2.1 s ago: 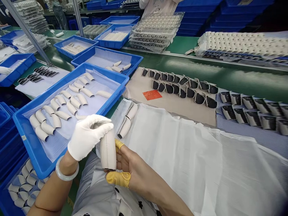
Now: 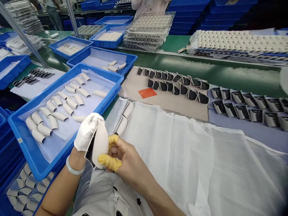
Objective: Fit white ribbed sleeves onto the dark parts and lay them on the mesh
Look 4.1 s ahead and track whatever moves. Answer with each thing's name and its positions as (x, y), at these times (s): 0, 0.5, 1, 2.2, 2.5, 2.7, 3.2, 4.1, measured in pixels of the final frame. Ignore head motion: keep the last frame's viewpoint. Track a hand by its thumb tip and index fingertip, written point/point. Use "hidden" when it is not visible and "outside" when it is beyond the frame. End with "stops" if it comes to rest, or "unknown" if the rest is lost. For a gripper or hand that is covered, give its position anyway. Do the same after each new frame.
white ribbed sleeve assembly: (99, 146) (99, 144) (109, 142) (106, 141) (108, 141) (109, 141) (113, 141) (113, 142)
right hand: (94, 156)/(104, 154) (92, 155)/(103, 156) (117, 135)/(116, 150) (104, 150)/(101, 136) (119, 148)/(105, 150) (120, 147)/(105, 143) (123, 143)/(110, 153) (112, 149)/(108, 145)

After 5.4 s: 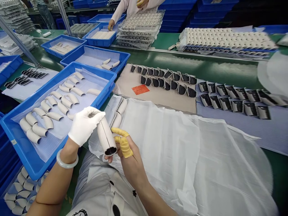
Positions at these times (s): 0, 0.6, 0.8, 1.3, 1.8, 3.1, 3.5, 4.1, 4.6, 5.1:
white ribbed sleeve assembly: (106, 136) (109, 133) (110, 130) (109, 140) (109, 142) (110, 141) (110, 141) (110, 141) (110, 141) hidden
white ribbed sleeve half: (71, 117) (71, 117) (71, 117) (71, 117) (71, 117) (71, 117) (71, 117) (82, 118) (70, 121) (80, 138)
white ribbed sleeve half: (94, 91) (94, 91) (94, 91) (94, 91) (94, 91) (94, 91) (94, 91) (92, 93) (83, 103) (83, 134)
left hand: (105, 113)/(100, 116) (107, 115)/(102, 121) (105, 111)/(101, 116) (109, 125)/(109, 127) (110, 131)/(111, 132) unknown
right hand: (119, 133)/(111, 133) (120, 133)/(120, 143) (121, 132)/(122, 139) (115, 151)/(119, 150) (112, 150)/(107, 150) (130, 114)/(132, 113) (131, 106)/(132, 108) (92, 93)/(93, 90) (82, 108)/(82, 107) (76, 143)/(81, 131)

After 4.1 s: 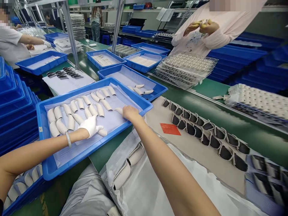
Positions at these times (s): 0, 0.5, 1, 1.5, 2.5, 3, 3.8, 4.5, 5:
white ribbed sleeve half: (102, 132) (101, 138) (108, 164) (110, 177) (113, 174) (117, 175) (115, 177) (115, 171) (123, 173)
white ribbed sleeve half: (120, 111) (119, 124) (115, 163) (118, 178) (122, 176) (126, 178) (124, 180) (123, 174) (134, 176)
left hand: (102, 126)/(99, 121) (101, 119)/(103, 118) (111, 148)/(110, 140) (116, 149)/(116, 150) (124, 148)/(124, 151) (123, 145)/(123, 146) (127, 147)/(125, 152) (131, 145)/(128, 148) (135, 142)/(131, 143)
right hand: (120, 111)/(122, 108) (115, 129)/(113, 126) (111, 176)/(107, 154) (117, 172)/(110, 170) (107, 194)/(108, 160) (115, 211)/(114, 161) (122, 179)/(133, 195) (134, 175)/(130, 190) (146, 174)/(133, 179)

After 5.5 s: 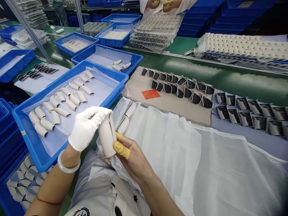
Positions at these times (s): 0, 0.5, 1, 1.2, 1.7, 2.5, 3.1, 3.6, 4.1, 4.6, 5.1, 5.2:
white ribbed sleeve half: (106, 137) (107, 140) (116, 138) (116, 143) (115, 140) (115, 132) (120, 132) (118, 134) (123, 135) (130, 129) (142, 115) (139, 113)
white ribbed sleeve half: (112, 132) (113, 135) (121, 134) (120, 139) (119, 139) (119, 131) (124, 130) (123, 133) (127, 132) (133, 127) (144, 115) (142, 114)
left hand: (106, 111)/(110, 113) (109, 118)/(105, 121) (119, 141)/(118, 116) (116, 126)/(114, 118) (116, 125)/(108, 117) (109, 119)/(111, 116) (122, 127)/(116, 109) (121, 121)/(118, 112) (124, 114)/(116, 120) (127, 110)/(122, 114) (143, 104)/(143, 105) (143, 103)/(143, 104)
right hand: (112, 142)/(102, 137) (115, 143)/(104, 137) (128, 138)/(112, 145) (124, 140)/(110, 146) (114, 147)/(110, 141) (124, 135)/(111, 139) (131, 133)/(118, 141) (120, 139)/(117, 132) (144, 135)/(137, 143) (143, 132)/(143, 138) (147, 125)/(150, 124) (149, 123)/(148, 121)

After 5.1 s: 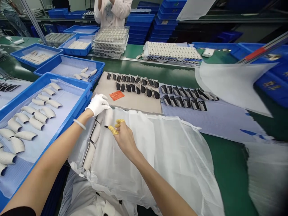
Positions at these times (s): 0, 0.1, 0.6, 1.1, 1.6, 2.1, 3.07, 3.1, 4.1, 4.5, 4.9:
white ribbed sleeve half: (41, 117) (41, 117) (41, 117) (41, 117) (45, 113) (7, 119) (38, 159) (38, 159) (57, 159) (60, 160) (66, 162)
white ribbed sleeve half: (49, 112) (49, 112) (49, 112) (49, 112) (48, 105) (32, 115) (29, 161) (29, 161) (52, 160) (54, 161) (58, 161)
left hand: (108, 107)/(108, 108) (109, 106)/(109, 107) (113, 106)/(112, 104) (50, 97)/(49, 98) (45, 99)/(45, 97) (11, 115)/(12, 116) (22, 152)/(27, 150) (24, 152)/(28, 147) (61, 162)/(53, 129) (42, 140)/(53, 130) (45, 145)/(48, 142)
right hand: (112, 126)/(114, 125) (114, 123)/(113, 122) (107, 123)/(107, 120) (91, 114)/(90, 114) (56, 108)/(58, 105) (44, 120)/(45, 115) (36, 172)/(41, 155) (36, 172)/(42, 155) (53, 177)/(60, 161) (56, 177)/(63, 163) (74, 161)/(59, 173)

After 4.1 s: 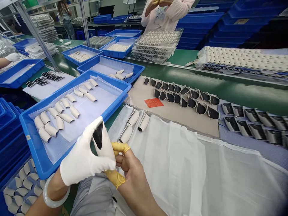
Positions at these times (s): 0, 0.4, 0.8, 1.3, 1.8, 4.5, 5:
white ribbed sleeve half: (102, 147) (105, 149) (109, 153) (103, 153) (101, 156) (99, 145) (99, 148)
white ribbed sleeve half: (107, 146) (111, 148) (113, 149) (105, 150) (105, 154) (109, 144) (108, 149)
left hand: (111, 151)/(100, 118) (94, 125)/(101, 120) (97, 131)/(99, 129) (105, 135)/(103, 135) (104, 133)/(104, 134) unknown
right hand: (100, 162)/(105, 150) (107, 163)/(108, 154) (117, 155)/(102, 161) (100, 161)/(103, 143) (104, 148)/(102, 150) (101, 161)/(111, 156) (107, 156)/(111, 160)

